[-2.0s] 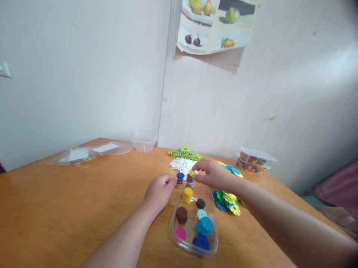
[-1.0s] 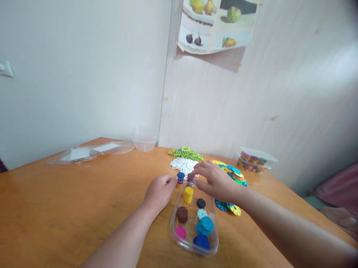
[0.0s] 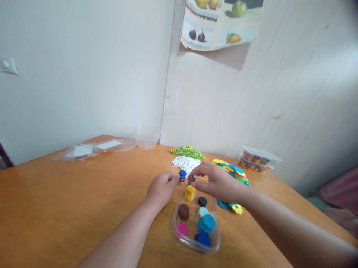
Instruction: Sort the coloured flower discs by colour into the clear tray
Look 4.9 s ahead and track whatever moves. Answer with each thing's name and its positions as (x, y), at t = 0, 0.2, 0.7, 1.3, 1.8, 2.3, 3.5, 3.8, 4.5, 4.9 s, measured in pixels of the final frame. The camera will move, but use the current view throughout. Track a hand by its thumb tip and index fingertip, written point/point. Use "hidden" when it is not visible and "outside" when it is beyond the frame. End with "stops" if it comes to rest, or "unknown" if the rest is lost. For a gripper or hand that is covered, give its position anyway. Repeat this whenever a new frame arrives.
brown flower disc: (191, 179) (187, 198) (184, 210) stops
light blue flower disc: hidden (193, 175) (193, 175) (193, 175) (192, 174) (203, 190) (209, 205) (210, 219) (209, 220) (209, 207)
right hand: (195, 184)/(192, 180) (194, 204)/(188, 200) (196, 202)/(191, 196) (200, 176)/(198, 173) (192, 177)/(193, 174) (210, 197)/(199, 189) (215, 213)/(203, 206) (218, 229)/(208, 219) (215, 229)/(207, 217) (214, 213)/(205, 206)

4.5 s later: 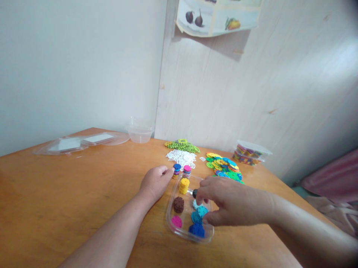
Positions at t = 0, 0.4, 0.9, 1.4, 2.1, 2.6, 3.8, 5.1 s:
light blue flower disc: (202, 211) (202, 199) (200, 196) (189, 200) (188, 200) (188, 201) (188, 200) (197, 202)
right hand: (208, 219)/(200, 209) (207, 205)/(199, 198) (205, 200)/(199, 195) (199, 195)/(194, 194) (193, 201)/(186, 199) (196, 196)/(191, 197) (193, 204)/(189, 199) (203, 196)/(201, 199)

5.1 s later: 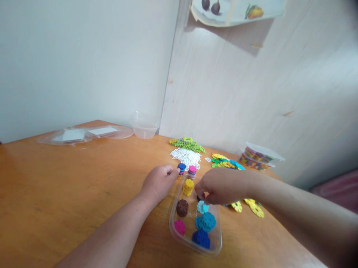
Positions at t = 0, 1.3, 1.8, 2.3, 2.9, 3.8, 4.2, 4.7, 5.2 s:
left hand: (180, 170)/(169, 182) (179, 170)/(170, 182) (180, 170)/(170, 182) (180, 170)/(170, 182) (179, 169)/(170, 181) (193, 165)/(190, 164) (197, 169)/(196, 167) (195, 170)/(193, 168) (200, 169)/(195, 165)
right hand: (210, 200)/(206, 203) (203, 201)/(203, 205) (205, 204)/(198, 207) (203, 202)/(200, 205) (224, 205)/(228, 215) (222, 209)/(223, 215) (220, 207)/(220, 215) stops

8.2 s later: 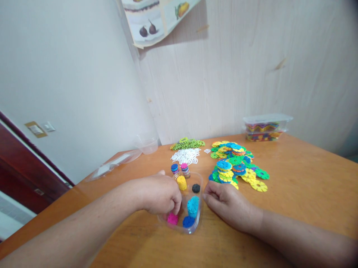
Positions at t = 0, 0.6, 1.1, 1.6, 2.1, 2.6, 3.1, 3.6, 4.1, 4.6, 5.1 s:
pink flower disc: (184, 166) (184, 166) (184, 166) (184, 164) (184, 162) (177, 198) (174, 218) stops
left hand: (169, 205)/(176, 223) (177, 164)/(180, 163) (184, 170)/(187, 168) (184, 168)/(186, 167) (184, 167)/(186, 166) (176, 206)/(182, 203) (169, 220)/(175, 220) (173, 214)/(181, 223) (171, 212)/(179, 226) (183, 197)/(190, 204) (185, 198)/(192, 207)

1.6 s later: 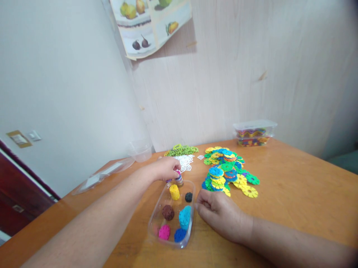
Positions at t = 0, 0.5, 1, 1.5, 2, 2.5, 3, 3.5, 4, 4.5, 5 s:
pink flower disc: (177, 173) (177, 170) (169, 210) (165, 232) stops
brown flower disc: hidden hidden (177, 175) (177, 175) (177, 175) (177, 175) (177, 175) (177, 175) (177, 175) (178, 175) (171, 171)
left hand: (177, 176)/(179, 175) (177, 175)/(179, 174) (167, 218)/(173, 214) (160, 234)/(167, 235) (164, 228)/(172, 238) (163, 225)/(171, 241) (174, 208)/(183, 215) (177, 210)/(184, 218) (172, 175)/(175, 173) (179, 178)/(179, 176) (176, 175)/(177, 173)

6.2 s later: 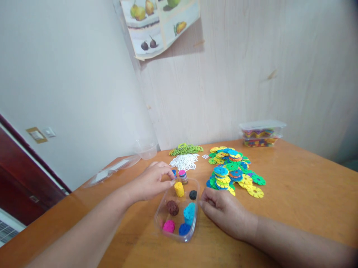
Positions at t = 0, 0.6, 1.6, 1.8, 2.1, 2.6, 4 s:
pink flower disc: (182, 173) (182, 172) (177, 179) (173, 200) (167, 218) (168, 226) (167, 225)
left hand: (173, 183)/(175, 181) (183, 175)/(183, 171) (178, 183)/(180, 181) (172, 204)/(178, 202) (168, 226)/(172, 222) (168, 218)/(176, 228) (165, 216)/(175, 228)

